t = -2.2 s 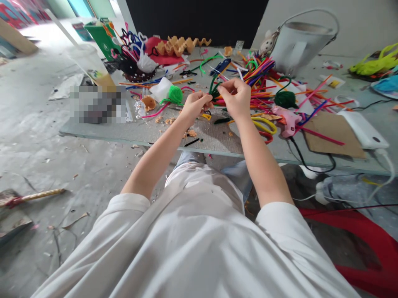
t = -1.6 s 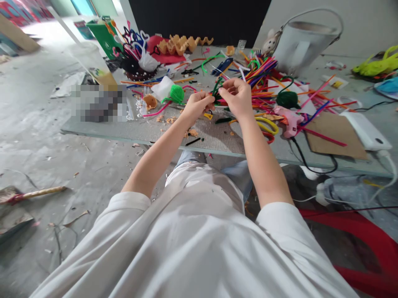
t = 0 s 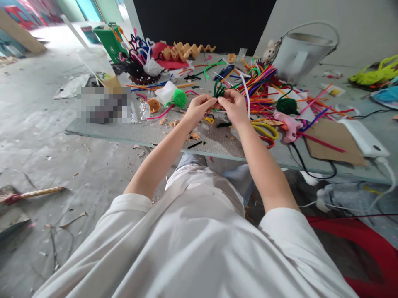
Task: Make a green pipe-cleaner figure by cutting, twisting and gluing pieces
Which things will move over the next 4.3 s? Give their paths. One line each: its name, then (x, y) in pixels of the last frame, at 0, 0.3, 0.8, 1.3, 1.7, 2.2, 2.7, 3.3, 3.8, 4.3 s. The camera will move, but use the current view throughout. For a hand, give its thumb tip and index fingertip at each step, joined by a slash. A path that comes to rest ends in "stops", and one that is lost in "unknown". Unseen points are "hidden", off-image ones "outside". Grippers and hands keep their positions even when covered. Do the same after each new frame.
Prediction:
right hand: (216, 95)/(221, 99) (218, 96)/(223, 98) (220, 91)/(223, 100) (220, 90)/(223, 96) (220, 90)/(224, 97) (228, 87)/(226, 92) (215, 93)/(219, 98) (219, 89)/(220, 94) (222, 89)/(220, 94) (226, 86)/(222, 92)

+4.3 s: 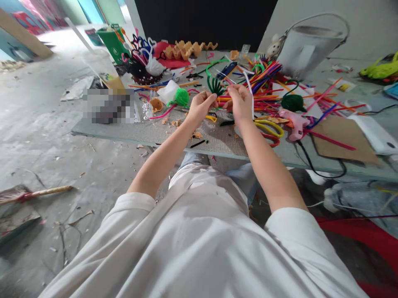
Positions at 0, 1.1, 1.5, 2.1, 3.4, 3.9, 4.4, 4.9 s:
dark green fan-shaped pipe-cleaner piece: (216, 86) (217, 89) (218, 89) (215, 87) (213, 87) (216, 89) (218, 94) (216, 99)
right hand: (229, 84)/(225, 90) (219, 90)/(224, 96) (221, 91)/(225, 96) (230, 83)/(224, 95) unknown

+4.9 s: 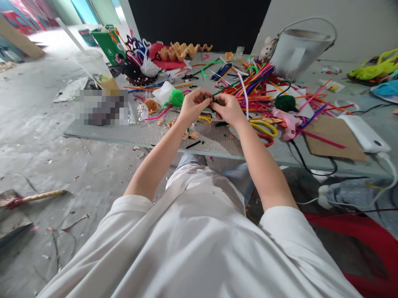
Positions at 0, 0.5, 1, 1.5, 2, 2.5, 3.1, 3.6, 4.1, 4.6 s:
dark green fan-shaped pipe-cleaner piece: (211, 100) (215, 105) (215, 106) (218, 102) (217, 101) (220, 99) (217, 99) (215, 97) (214, 99) (213, 100)
left hand: (209, 101)/(211, 99) (210, 108)/(214, 106) (211, 107)/(210, 111) (210, 108)/(209, 109) (209, 105)/(211, 103) (209, 101)/(210, 101) (208, 100)/(205, 104) (213, 99)/(212, 105) (213, 102)/(210, 108) (212, 104)/(209, 110)
right hand: (207, 103)/(212, 105) (215, 108)/(218, 110) (215, 109)/(221, 110) (213, 106)/(218, 107) (212, 105)/(217, 105) (213, 101)/(217, 103) (212, 106)/(215, 101) (209, 102)/(217, 96) (214, 100)/(215, 99) (213, 100)/(215, 100)

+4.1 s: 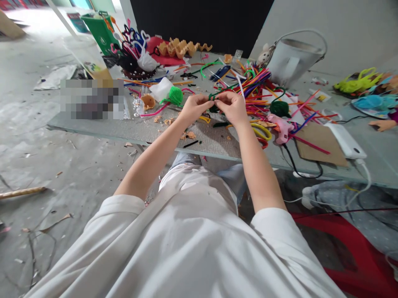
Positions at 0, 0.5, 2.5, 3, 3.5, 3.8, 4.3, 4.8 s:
dark green fan-shaped pipe-cleaner piece: (213, 100) (212, 100) (169, 74) (175, 85) (212, 118) (251, 153) (251, 150) (208, 88)
pink hot glue gun: (280, 127) (280, 127) (283, 126) (303, 117) (311, 136) (288, 156) (291, 152) (286, 98)
left hand: (212, 103)/(209, 108) (211, 105)/(207, 110) (171, 80)/(170, 82) (177, 92)/(175, 89) unknown
right hand: (213, 100)/(215, 100) (212, 100)/(214, 101) (281, 133)/(285, 136) (304, 119)/(291, 130) (289, 143)/(288, 142) (253, 158)/(263, 161) (253, 156)/(256, 158) (270, 113)/(282, 100)

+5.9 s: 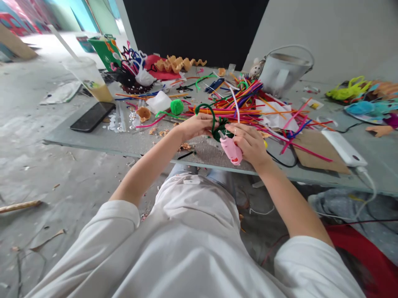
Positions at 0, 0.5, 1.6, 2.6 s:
dark green fan-shaped pipe-cleaner piece: (217, 124) (219, 125) (196, 128) (241, 202)
pink hot glue gun: (231, 150) (252, 147) hidden (305, 155)
dark green pipe-cleaner ball with curved stem: (221, 133) (236, 132) (208, 173) hidden
left hand: (222, 124)/(221, 125) (221, 135)/(230, 123) (207, 135)/(204, 135) (241, 204)/(242, 202)
right hand: (232, 140)/(231, 145) (232, 144)/(245, 142) unknown

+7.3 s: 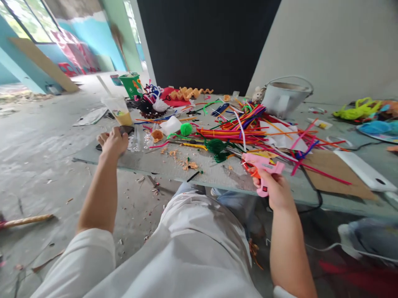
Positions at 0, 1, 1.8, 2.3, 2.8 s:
dark green fan-shaped pipe-cleaner piece: (221, 156) (235, 155) (233, 155) (232, 161) (230, 162)
pink hot glue gun: (262, 166) (267, 174) stops
left hand: (131, 132)/(128, 132) (230, 156)/(225, 158) (228, 157)/(221, 159) (230, 159)/(227, 156) (235, 158)/(233, 160)
right hand: (260, 169)/(256, 174) (264, 176)/(258, 181) (257, 178)/(258, 185) (261, 175)/(258, 184) (263, 177)/(258, 184)

